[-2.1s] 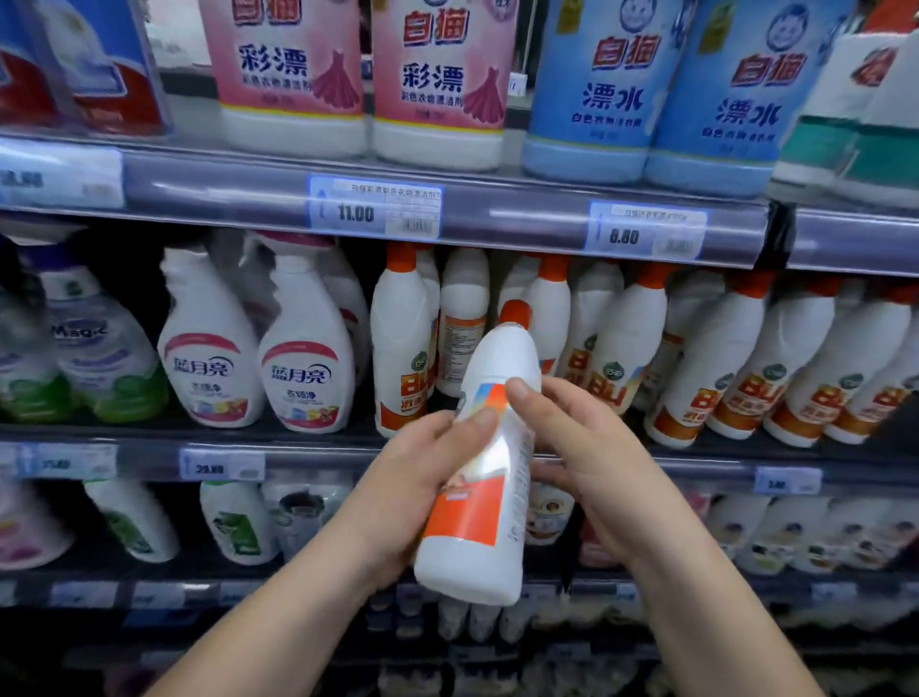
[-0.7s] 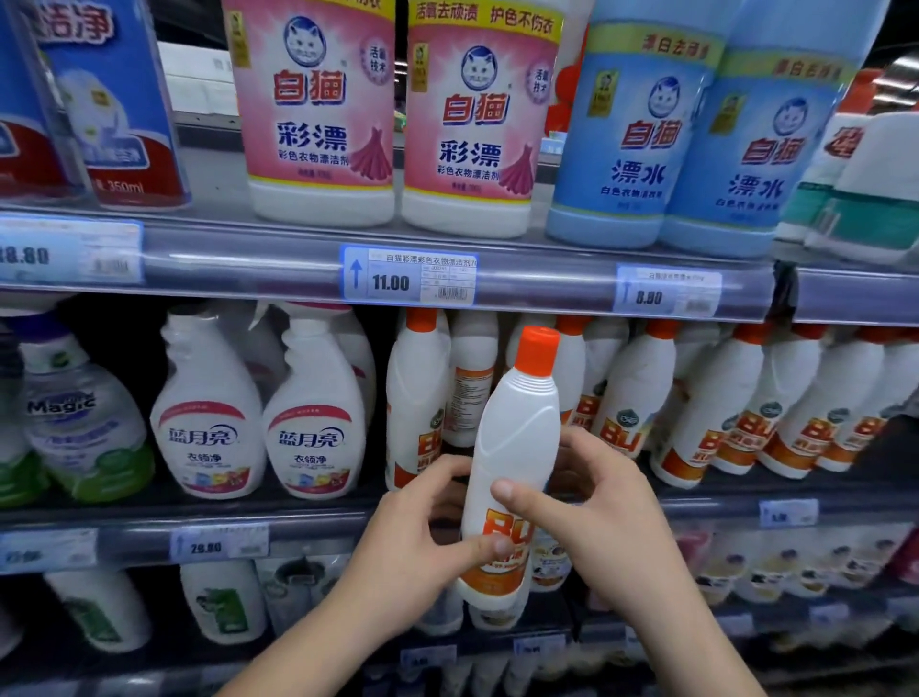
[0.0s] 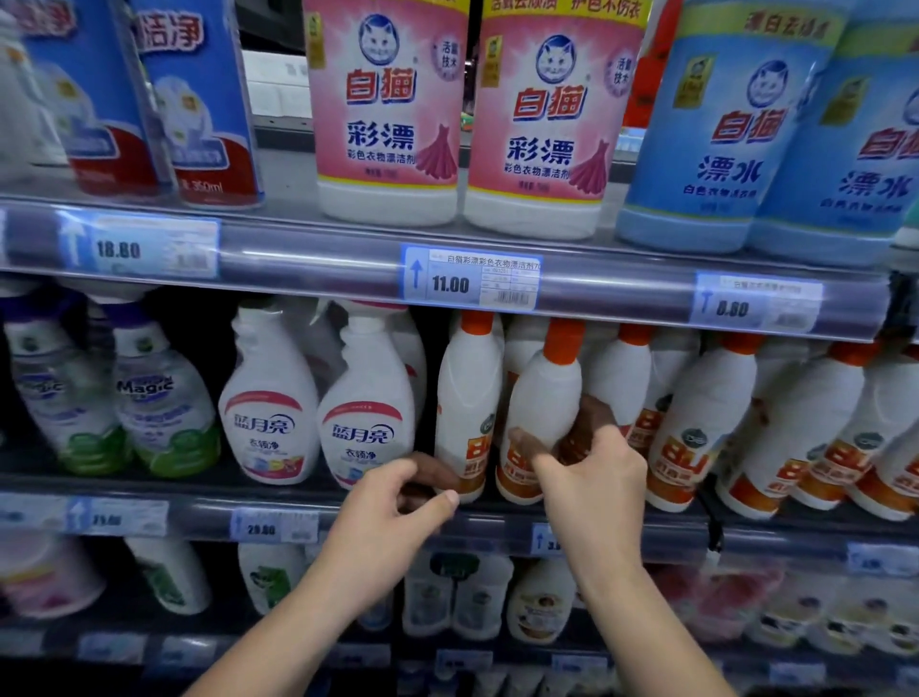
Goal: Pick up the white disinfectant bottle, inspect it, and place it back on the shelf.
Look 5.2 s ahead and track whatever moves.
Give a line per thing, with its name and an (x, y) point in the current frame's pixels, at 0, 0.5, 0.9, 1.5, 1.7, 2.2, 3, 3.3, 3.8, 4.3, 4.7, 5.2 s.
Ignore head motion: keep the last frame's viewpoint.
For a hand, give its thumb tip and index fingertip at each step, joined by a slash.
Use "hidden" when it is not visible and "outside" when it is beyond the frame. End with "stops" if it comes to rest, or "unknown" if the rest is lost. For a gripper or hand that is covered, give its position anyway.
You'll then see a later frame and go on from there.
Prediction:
white disinfectant bottle with orange cap: (540, 417) (551, 397) stops
white disinfectant bottle with orange cap: (468, 405) (468, 405) (467, 403) (482, 447) (520, 492) (586, 527) (481, 517) (468, 548) (478, 514) (477, 419) (461, 407) (458, 402)
left hand: (455, 491)/(463, 475) (440, 495)/(453, 484) (406, 508)/(419, 494) (475, 547)/(474, 463) (513, 582)/(505, 480) (557, 570)/(553, 472) (471, 601)/(474, 449) (453, 634)/(465, 467) (483, 598)/(463, 450) (423, 496)/(416, 439) (353, 500)/(361, 489) (341, 501)/(350, 499)
right hand: (515, 428)/(557, 412) (528, 430)/(563, 399) (441, 419)/(495, 391) (438, 504)/(504, 435) (507, 503)/(533, 407) (611, 619)/(617, 443) (498, 511)/(529, 365) (477, 530)/(487, 414) (459, 520)/(478, 419) (440, 467)/(482, 407) (434, 442)/(480, 442) (430, 417)/(502, 364)

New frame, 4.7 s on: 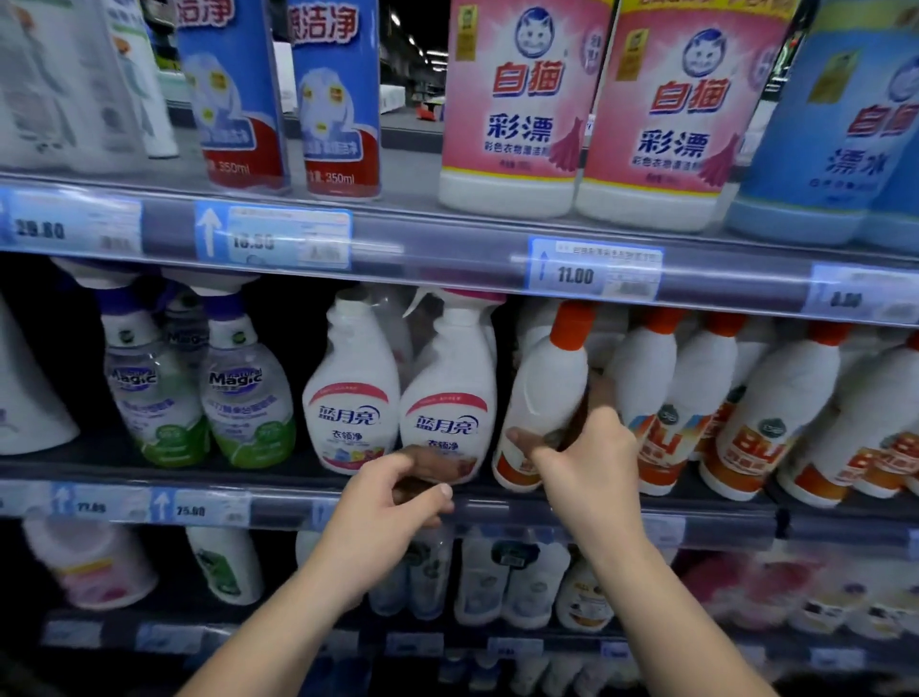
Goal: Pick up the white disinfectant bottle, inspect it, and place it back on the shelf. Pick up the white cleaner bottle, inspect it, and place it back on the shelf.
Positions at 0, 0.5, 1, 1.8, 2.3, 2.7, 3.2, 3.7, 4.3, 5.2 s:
twin pack of white cleaner bottles with pink sprayer: (401, 391) (401, 391) (401, 391) (393, 409) (407, 446) (454, 557) (442, 643) outside (263, 663) (372, 420)
left hand: (439, 490)/(449, 479) (430, 491)/(442, 489) (406, 498)/(416, 494) (337, 476)/(348, 464) (346, 511)/(313, 401) (394, 595)/(384, 521) (355, 683)/(316, 515) outside/(253, 595) outside/(192, 523) (319, 465)/(291, 410)
right hand: (516, 433)/(567, 432) (511, 408)/(582, 357) (433, 426)/(489, 390) (433, 434)/(474, 383) (484, 479)/(528, 407) (543, 534)/(556, 453) (541, 662)/(524, 522) outside/(451, 581) (433, 613)/(438, 529) (451, 422)/(463, 406)

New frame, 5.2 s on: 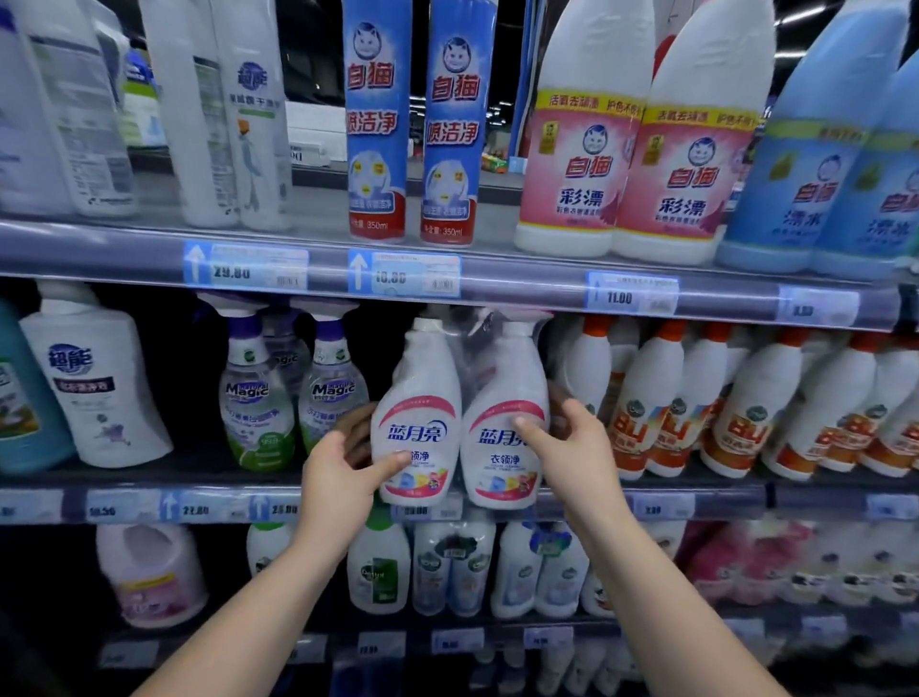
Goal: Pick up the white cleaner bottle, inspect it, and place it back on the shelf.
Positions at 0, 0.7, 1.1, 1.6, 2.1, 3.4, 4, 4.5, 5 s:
twin pack of white cleaner bottles with pink sprayer: (462, 414) (463, 395) stops
clear and green Magic spray bottle with purple trigger: (332, 394) (332, 394) (332, 394) (332, 394) (326, 401) (319, 542) (323, 540) (328, 527) (327, 425)
left hand: (407, 458)/(384, 413) (413, 440)/(391, 398) (417, 444)/(392, 400) (277, 484)/(272, 467) (238, 505)/(231, 480) (337, 618)/(329, 521) (288, 563)/(359, 480) (347, 566)/(322, 524) (329, 456)/(318, 433)
right hand: (518, 415)/(528, 402) (524, 450)/(534, 380) (526, 443)/(531, 389) (318, 414)/(354, 356) (311, 416)/(338, 371) (344, 461)/(371, 425) (335, 505)/(362, 422) (339, 526)/(352, 474) (329, 435)/(338, 413)

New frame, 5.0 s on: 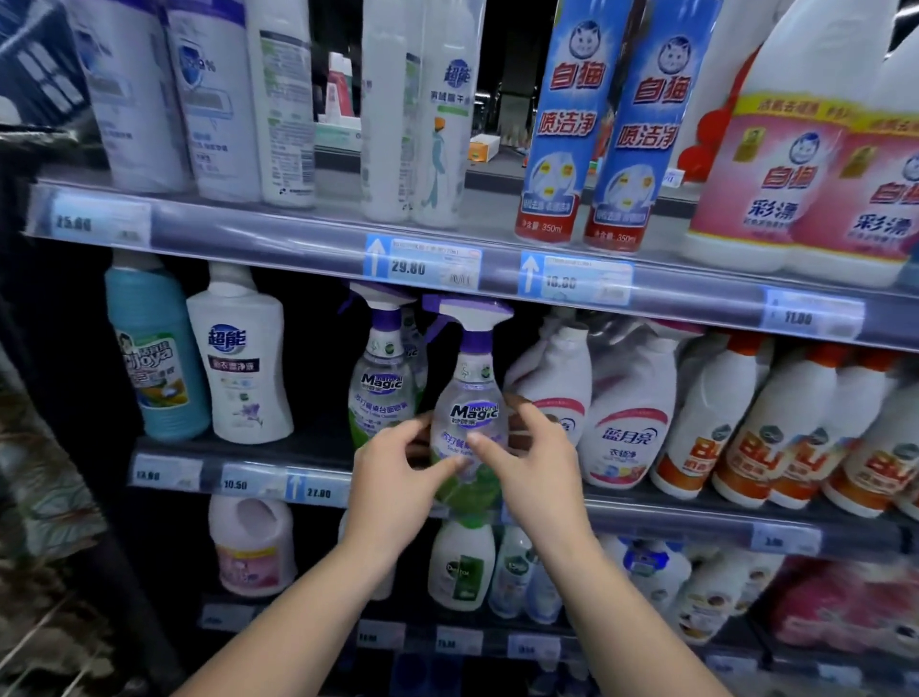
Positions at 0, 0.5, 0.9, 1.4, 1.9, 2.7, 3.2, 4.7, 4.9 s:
clear and green Magic spray bottle with purple trigger: (470, 424) (466, 391) stops
clear and green Magic spray bottle with purple trigger: (381, 384) (381, 384) (381, 384) (385, 384) (359, 396) (173, 474) (209, 442) (241, 436) (253, 414)
left hand: (467, 455)/(454, 430) (455, 424)/(438, 387) (450, 443)/(432, 384) (391, 424)/(347, 376) (358, 445)/(340, 396) (192, 521)/(223, 458) (238, 553)/(226, 448) (257, 521)/(297, 385) (265, 505)/(301, 394)
right hand: (470, 434)/(481, 413) (484, 439)/(507, 453) (477, 445)/(489, 452) (470, 444)/(480, 445) (411, 439)/(427, 403) (245, 426)/(277, 391) (273, 455)/(292, 384) (262, 474)/(326, 398) (263, 460)/(339, 397)

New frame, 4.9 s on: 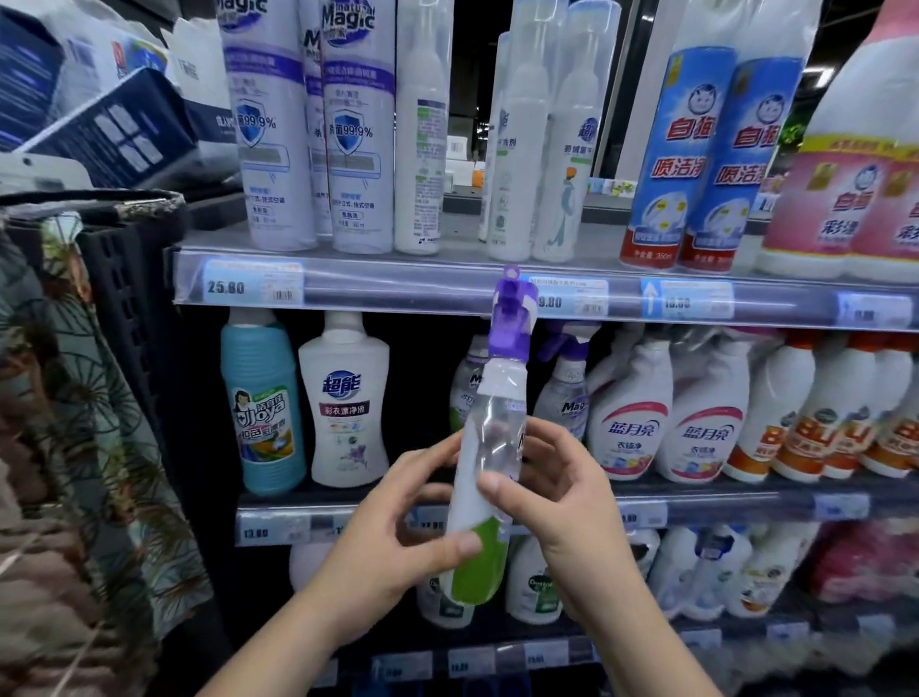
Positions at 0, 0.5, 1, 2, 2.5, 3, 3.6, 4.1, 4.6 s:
clear and green Magic spray bottle with purple trigger: (487, 457) (475, 490) (471, 418) (475, 409) stops
white bleach bottle with purple flower label: (345, 402) (345, 402) (345, 402) (345, 402) (359, 405) (382, 453) (468, 564) (709, 693) outside
left hand: (491, 542)/(468, 432) (475, 523)/(475, 484) (461, 451)/(453, 417) (334, 468)/(338, 455) (302, 466)/(303, 450) (395, 506)/(389, 449) (477, 566)/(466, 523) outside/(591, 551) outside/(630, 624)
right hand: (477, 499)/(501, 430) (480, 480)/(485, 447) (479, 414)/(488, 385) (353, 426)/(390, 383) (348, 436)/(376, 392) (383, 502)/(398, 437) (483, 551)/(481, 495) (642, 591)/(598, 537) outside/(699, 595)

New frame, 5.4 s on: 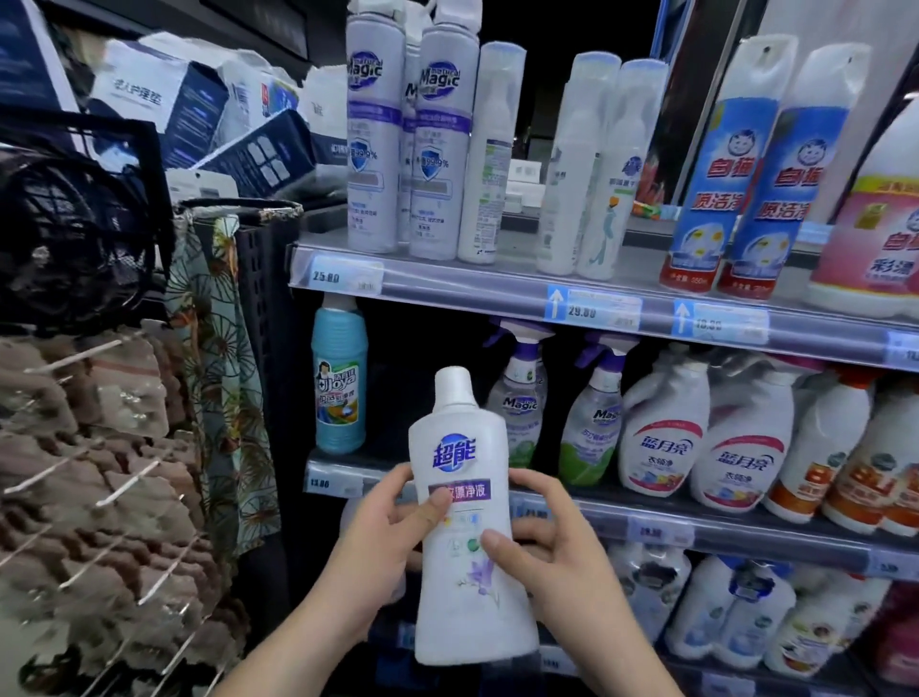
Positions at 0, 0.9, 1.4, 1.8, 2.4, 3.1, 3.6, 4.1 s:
white bleach bottle with purple flower label: (465, 520) (430, 384) (430, 382) stops
teal bottle with white cap: (339, 375) (339, 375) (339, 375) (339, 378) (313, 395) (432, 472) (506, 519) (522, 489)
left hand: (451, 494)/(449, 469) (420, 408)/(408, 355) (419, 422)/(409, 360) (348, 427)/(300, 379) (342, 451)/(314, 410) (458, 550)/(433, 454) (499, 590)/(494, 475) (541, 561)/(519, 448)
right hand: (476, 536)/(503, 475) (449, 440)/(445, 385) (452, 441)/(453, 383) (353, 419)/(361, 375) (340, 431)/(342, 382) (433, 469)/(426, 437) (478, 585)/(519, 460) (513, 539)/(543, 434)

